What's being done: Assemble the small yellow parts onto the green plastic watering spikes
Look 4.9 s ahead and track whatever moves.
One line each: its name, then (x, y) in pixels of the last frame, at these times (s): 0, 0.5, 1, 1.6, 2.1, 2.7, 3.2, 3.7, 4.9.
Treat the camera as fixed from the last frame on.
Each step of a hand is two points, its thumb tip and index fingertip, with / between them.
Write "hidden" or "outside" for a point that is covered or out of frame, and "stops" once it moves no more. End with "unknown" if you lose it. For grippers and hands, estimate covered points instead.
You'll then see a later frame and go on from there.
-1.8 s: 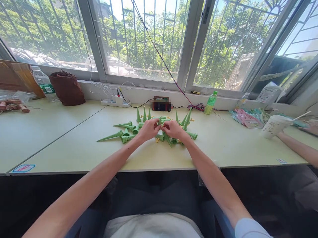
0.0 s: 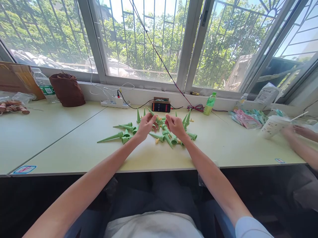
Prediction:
green plastic watering spike: (153, 115) (153, 115) (154, 115) (156, 119) (156, 119) (151, 119) (146, 121) (144, 119) (144, 124)
left hand: (159, 115)/(157, 118) (159, 116)/(159, 118) (160, 117)/(160, 118) (160, 119)/(156, 125) (160, 120)/(155, 126) (155, 119)/(153, 121) (148, 120)/(149, 121) (147, 114)/(144, 112) (166, 131)/(161, 136)
right hand: (166, 114)/(167, 125) (166, 115)/(167, 126) (164, 116)/(167, 126) (157, 128)/(159, 127) (157, 129)/(159, 129) (168, 115)/(167, 119) (169, 115)/(168, 121) (176, 118)/(174, 113) (177, 127)/(172, 120)

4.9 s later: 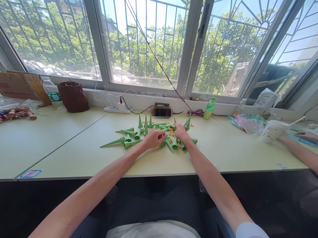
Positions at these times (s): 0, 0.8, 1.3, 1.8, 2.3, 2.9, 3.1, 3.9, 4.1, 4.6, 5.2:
small yellow valve: hidden hidden hidden hidden hidden hidden hidden hidden (170, 128) (168, 126) (163, 130)
left hand: (167, 136)/(163, 141) (166, 136)/(161, 141) (166, 136)/(161, 141) (166, 136)/(160, 141) (166, 136)/(161, 141) (166, 136)/(161, 142) (166, 136)/(161, 141) (166, 136)/(160, 141) (166, 136)/(161, 141) (165, 131)/(163, 132) (166, 129)/(162, 130)
right hand: (178, 131)/(173, 124) (179, 129)/(174, 122) (176, 130)/(173, 125) (175, 126)/(171, 122) (171, 131)/(168, 125) (170, 131)/(167, 128) (169, 131)/(167, 128) (171, 131)/(169, 128) (172, 130)/(169, 128) (170, 125)/(168, 124) (164, 129)/(162, 128)

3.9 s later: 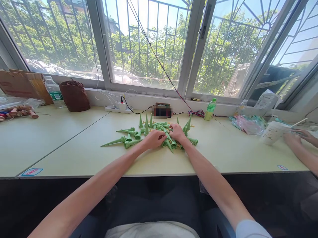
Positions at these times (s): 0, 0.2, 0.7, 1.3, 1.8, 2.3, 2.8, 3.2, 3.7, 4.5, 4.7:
green plastic watering spike: hidden hidden hidden hidden hidden (162, 132) (162, 129) (163, 128) (162, 128) (161, 125) (160, 125)
small yellow valve: hidden (170, 128) (168, 126) (163, 130) hidden hidden hidden hidden hidden hidden hidden
left hand: (167, 136)/(161, 141) (166, 136)/(161, 141) (165, 131)/(164, 132) (166, 129)/(163, 130) (160, 131)/(161, 131) (164, 136)/(162, 133) (163, 132)/(161, 130) (165, 131)/(161, 129) (165, 128)/(161, 127) stops
right hand: (172, 131)/(169, 128) (172, 130)/(170, 128) (170, 126)/(168, 124) (165, 129)/(162, 128) (167, 131)/(163, 128) (171, 128)/(167, 127) (172, 132)/(167, 129) (171, 134)/(166, 131) (170, 134)/(167, 133) (170, 133)/(168, 131) (171, 131)/(167, 129)

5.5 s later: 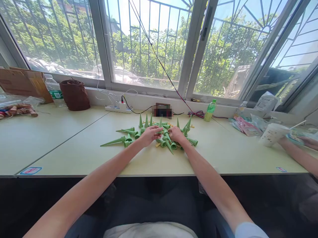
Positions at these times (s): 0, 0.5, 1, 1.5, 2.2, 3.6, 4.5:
green plastic watering spike: (160, 126) (161, 126) (161, 126) (162, 126) (164, 127) (166, 128) (168, 130)
left hand: (164, 129)/(161, 129) (164, 128)/(161, 130) (164, 129)/(161, 129) (166, 129)/(161, 130) (167, 131)/(162, 132) (169, 135)/(164, 135) (171, 136)/(166, 136)

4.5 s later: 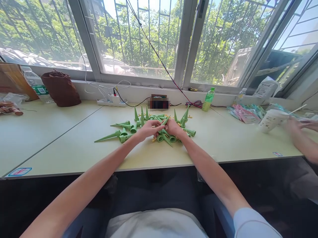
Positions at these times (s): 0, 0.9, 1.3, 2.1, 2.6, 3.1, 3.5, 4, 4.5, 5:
green plastic watering spike: (164, 122) (160, 118) (159, 117) (158, 116) (155, 116) (155, 116) (156, 116) (156, 118) (157, 119) (155, 117)
left hand: (168, 128)/(163, 129) (164, 121)/(160, 124) (164, 120)/(160, 123) (162, 119)/(158, 122) (160, 117)/(155, 121) stops

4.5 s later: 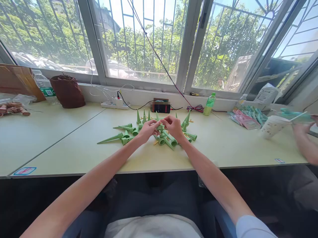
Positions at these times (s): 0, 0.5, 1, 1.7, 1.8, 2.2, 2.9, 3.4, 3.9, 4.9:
right hand: (160, 119)/(164, 122) (160, 120)/(165, 124) (159, 120)/(166, 126) (159, 121)/(166, 128) (159, 121)/(166, 128) (159, 121)/(167, 128) (160, 120)/(165, 129) (161, 119)/(166, 129) (162, 118)/(167, 129) (163, 117)/(168, 127)

